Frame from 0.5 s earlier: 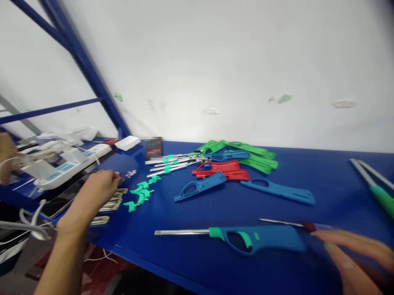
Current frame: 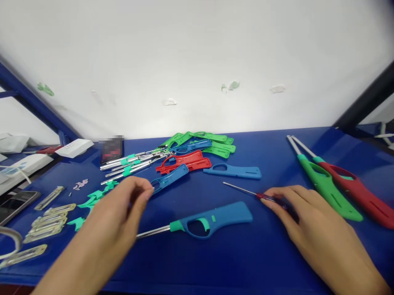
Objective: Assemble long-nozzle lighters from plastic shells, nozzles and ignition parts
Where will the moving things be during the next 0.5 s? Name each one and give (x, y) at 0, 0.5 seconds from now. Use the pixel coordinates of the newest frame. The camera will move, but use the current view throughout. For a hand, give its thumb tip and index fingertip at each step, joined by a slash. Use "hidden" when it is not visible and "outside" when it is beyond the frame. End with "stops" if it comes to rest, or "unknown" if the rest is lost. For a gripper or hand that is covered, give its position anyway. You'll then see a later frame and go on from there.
small red-handled screwdriver: (254, 194) (262, 191)
tiny metal screw: (153, 188) (208, 208)
left hand: (157, 193)/(149, 198) (202, 212)/(209, 223)

